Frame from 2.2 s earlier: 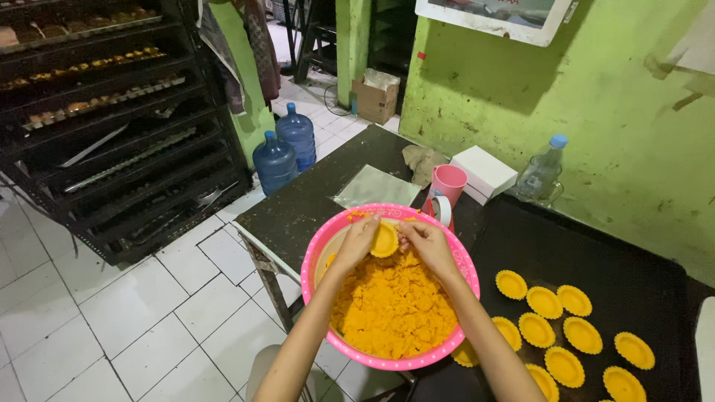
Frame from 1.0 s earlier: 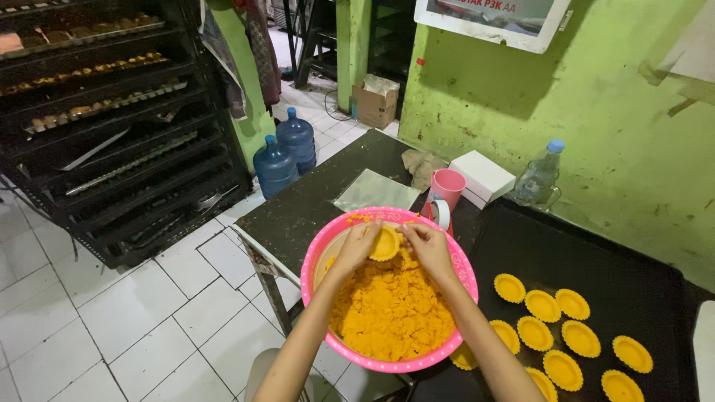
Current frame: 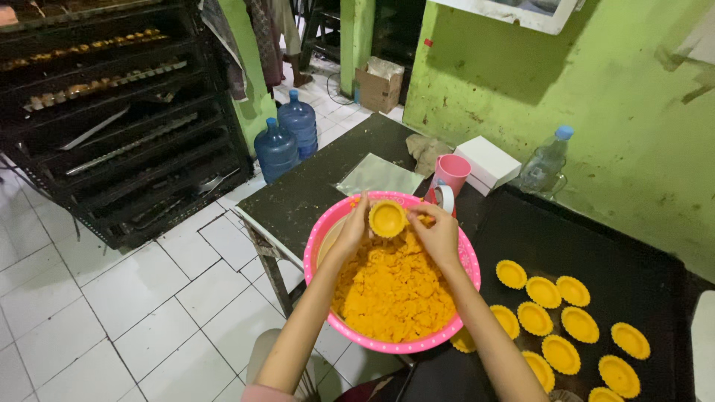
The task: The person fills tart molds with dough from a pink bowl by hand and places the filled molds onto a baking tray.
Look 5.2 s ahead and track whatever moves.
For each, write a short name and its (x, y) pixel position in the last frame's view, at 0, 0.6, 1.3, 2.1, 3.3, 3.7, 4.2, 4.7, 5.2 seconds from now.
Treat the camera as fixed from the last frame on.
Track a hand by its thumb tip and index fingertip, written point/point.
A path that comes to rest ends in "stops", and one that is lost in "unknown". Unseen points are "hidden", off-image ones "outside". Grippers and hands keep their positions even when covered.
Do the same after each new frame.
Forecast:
dough-lined tart mold: (387, 219) (474, 219) (493, 288) stops
fluted metal tart mold: hidden hidden outside outside (353, 207) (339, 199) (340, 198) (369, 216) (363, 214)
left hand: (365, 196)/(385, 208) (376, 194)/(406, 212) (388, 208)/(402, 209) (382, 199)/(405, 209) (336, 189)/(350, 193) (316, 189)/(333, 185) (318, 186)/(336, 181) (357, 187)/(369, 195) (363, 192)/(368, 196)
right hand: (408, 216)/(408, 209) (453, 223)/(467, 192) (560, 359)/(554, 348) outside/(599, 379) (354, 271)/(348, 248) (350, 270)/(343, 250) (347, 277)/(341, 265) (371, 228)/(358, 178) (373, 209)/(374, 184)

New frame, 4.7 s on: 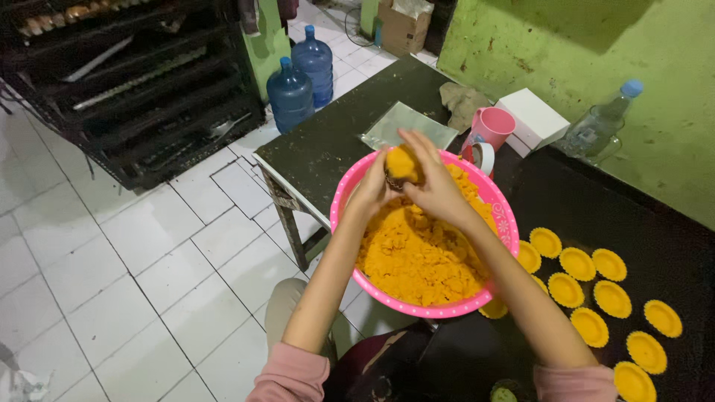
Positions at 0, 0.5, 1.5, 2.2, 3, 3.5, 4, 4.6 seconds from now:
fluted metal tart mold: (400, 174) (394, 172) (414, 172) (415, 179) (416, 175) (419, 177) (422, 182) (426, 180)
lump of orange dough: (401, 163) (393, 166) (415, 169) (414, 177) (416, 174) (418, 176) (421, 181) (426, 179)
left hand: (390, 142)/(400, 151) (395, 148)/(399, 152) (404, 165)/(404, 160) (410, 171)/(413, 160) (414, 169)/(407, 160) (414, 170)/(413, 156) (416, 173)/(417, 163) (423, 175)/(426, 149)
right hand: (406, 189)/(396, 131) (407, 167)/(411, 139) (406, 169)/(414, 150) (415, 170)/(420, 165) (418, 168)/(424, 167) (419, 170)/(427, 165) (418, 176)/(422, 159) (420, 173)/(432, 170)

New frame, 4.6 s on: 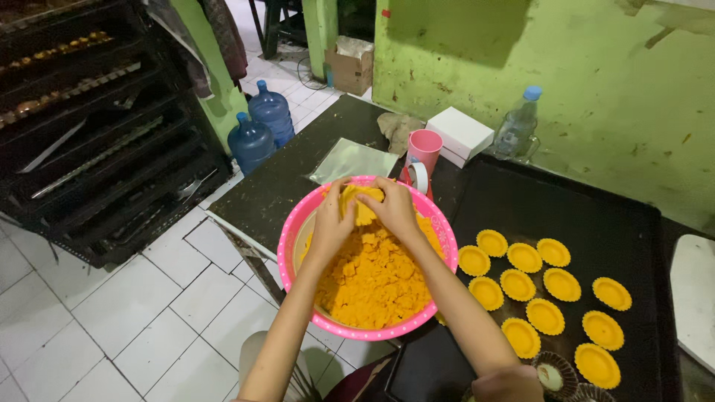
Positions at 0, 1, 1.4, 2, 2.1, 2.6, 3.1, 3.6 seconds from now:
fluted metal tart mold: (362, 205) (363, 208) (364, 207) (361, 213) (362, 211) (360, 208) (359, 214) (359, 222)
lump of orange dough: (362, 204) (363, 207) (364, 206) (361, 212) (362, 210) (361, 207) (358, 213) (359, 221)
left hand: (355, 202)/(354, 178) (350, 203)/(348, 169) (353, 205)/(349, 170) (355, 210)/(347, 170) (357, 211)/(349, 172) (354, 207)/(343, 168) (360, 214)/(353, 187) (364, 216)/(367, 217)
right hand: (358, 199)/(369, 195) (356, 201)/(363, 196) (361, 201)/(372, 194) (354, 212)/(361, 197) (357, 207)/(363, 197) (359, 201)/(369, 194) (355, 207)/(359, 191) (360, 220)/(357, 187)

